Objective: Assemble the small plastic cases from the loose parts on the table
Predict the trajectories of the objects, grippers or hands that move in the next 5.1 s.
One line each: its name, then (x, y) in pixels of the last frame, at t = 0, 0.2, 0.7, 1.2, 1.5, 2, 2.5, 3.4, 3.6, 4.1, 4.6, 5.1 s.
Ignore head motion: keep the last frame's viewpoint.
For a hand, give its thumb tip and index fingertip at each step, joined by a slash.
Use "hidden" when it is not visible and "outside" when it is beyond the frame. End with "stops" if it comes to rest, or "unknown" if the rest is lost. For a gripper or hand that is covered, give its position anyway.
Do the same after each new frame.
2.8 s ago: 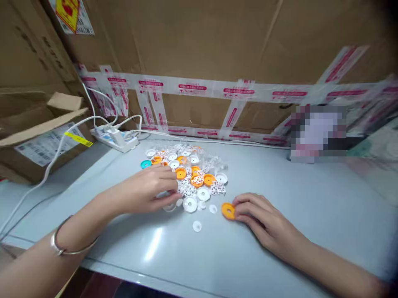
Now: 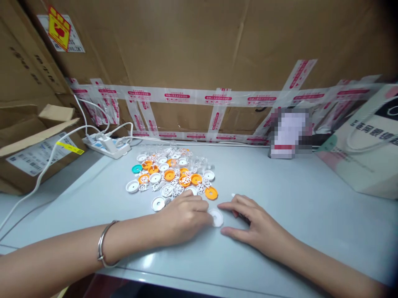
white round case half: (215, 217) (216, 216) (218, 214) (217, 213) (226, 207) (226, 213) (217, 216) (230, 208) (246, 198) (236, 209) (235, 186) (242, 179)
small white disc insert: (184, 222) (184, 222) (184, 222) (184, 222) (201, 222) (215, 219) (215, 215) (215, 208) stops
left hand: (208, 219)/(212, 223) (209, 219)/(212, 225) (174, 204)/(180, 210) (183, 225)/(189, 220) (198, 225)/(205, 223) (213, 226)/(214, 218) (205, 241)/(213, 225) (200, 218)/(209, 209) (213, 210)/(223, 192) (209, 201)/(222, 194) (200, 185)/(211, 180) (218, 198)/(230, 191)
right hand: (224, 229)/(217, 210) (221, 224)/(213, 212) (221, 220)/(216, 211) (221, 219)/(215, 208) (229, 214)/(225, 204) (230, 220)/(224, 209) (223, 224)/(215, 211) (232, 213)/(228, 203) (244, 204)/(243, 194) (239, 217)/(231, 202) (237, 190)/(234, 183) (244, 183)/(242, 178)

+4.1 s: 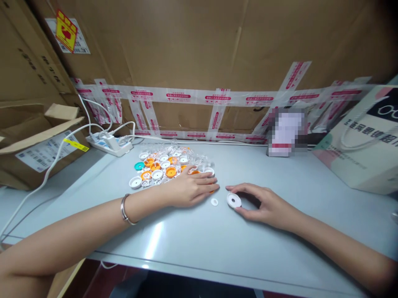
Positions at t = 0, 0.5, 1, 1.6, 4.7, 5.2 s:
white round case half: (234, 200) (234, 179) (241, 174) (226, 184) (210, 192) (210, 192)
left hand: (209, 195)/(220, 189) (200, 180)/(211, 176) (217, 192)/(229, 186) (205, 189)/(207, 176) (192, 207)/(205, 155) (191, 206)/(198, 173)
right hand: (237, 209)/(229, 196) (235, 184)/(232, 178) (242, 178)/(240, 173) (227, 191)/(225, 183) (272, 225)/(268, 184) (221, 205)/(214, 185)

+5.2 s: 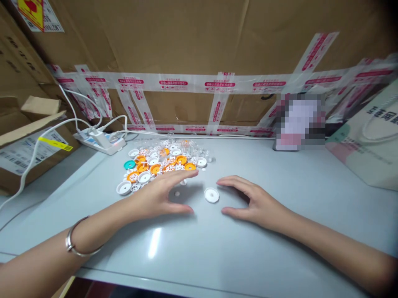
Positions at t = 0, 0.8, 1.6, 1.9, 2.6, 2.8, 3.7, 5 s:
left hand: (189, 213)/(197, 174) (157, 180)/(163, 178) (146, 172)/(152, 178) (100, 151)/(103, 153) (118, 161)/(118, 160) (119, 161)/(118, 161) (210, 191)/(209, 193) (212, 197)/(214, 197)
right hand: (224, 210)/(216, 186) (213, 201)/(210, 191) (216, 203)/(211, 189) (216, 203)/(211, 189) (216, 203)/(211, 189) (215, 201)/(209, 189) (213, 201)/(209, 192) (213, 203)/(210, 192)

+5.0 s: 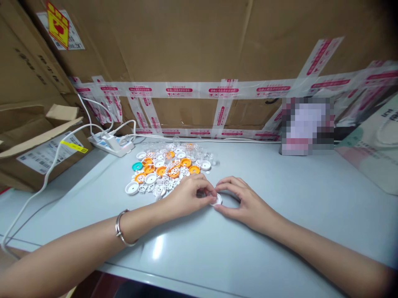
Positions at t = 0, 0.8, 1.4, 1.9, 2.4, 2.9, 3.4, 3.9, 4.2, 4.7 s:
tiny white round piece: hidden hidden hidden hidden hidden (182, 196) (184, 197) (187, 196) (188, 195) (203, 203)
left hand: (216, 199)/(217, 200) (195, 210)/(216, 202) (197, 210)/(216, 201) (200, 210)/(214, 203) (201, 211)/(214, 199) (181, 197)/(182, 197) (185, 199)/(186, 199) (187, 194)/(186, 197) (181, 191)/(185, 196) (169, 197)/(172, 197)
right hand: (217, 205)/(214, 195) (225, 203)/(217, 197) (223, 205)/(211, 204) (222, 205)/(210, 205) (222, 205)/(211, 201) (216, 211)/(212, 190) (214, 205)/(209, 195) stops

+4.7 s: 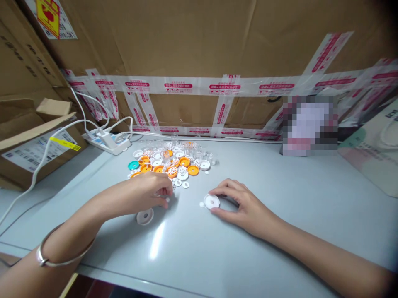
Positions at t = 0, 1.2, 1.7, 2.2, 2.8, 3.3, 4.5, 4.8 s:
tiny white round piece: (201, 204) hidden hidden hidden (202, 205) hidden (216, 222) hidden
left hand: (166, 198)/(169, 198) (205, 204)/(210, 204) (196, 203)/(209, 203) (200, 207)/(211, 206) (203, 213)/(203, 203) (198, 204)/(200, 205) (202, 203)/(209, 205) (202, 207)/(212, 206)
right hand: (214, 209)/(209, 198) (214, 209)/(208, 197) (214, 208)/(209, 197) (213, 209)/(210, 199) (214, 209)/(208, 198) (215, 211)/(208, 195) (221, 226)/(215, 223) (222, 226)/(218, 233)

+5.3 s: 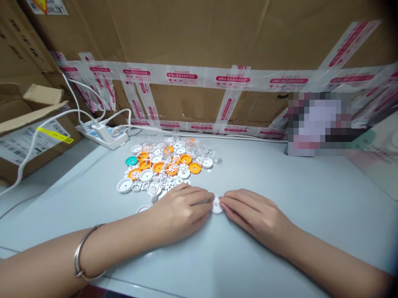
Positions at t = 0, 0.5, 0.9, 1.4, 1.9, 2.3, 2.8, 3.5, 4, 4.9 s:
orange round case half: (195, 168) (195, 168) (195, 168) (195, 168) (195, 168) (195, 168) (195, 168) (199, 179) (199, 179) (201, 185)
left hand: (209, 211)/(217, 208) (206, 214)/(218, 209) (206, 216)/(218, 209) (200, 214)/(217, 207) (195, 188)/(202, 183) (166, 171)/(168, 175) unknown
right hand: (229, 207)/(218, 205) (230, 213)/(217, 209) (226, 211)/(218, 210) (226, 210)/(218, 209) (220, 219)/(218, 192) (215, 213)/(212, 195) (218, 210)/(211, 199) stops

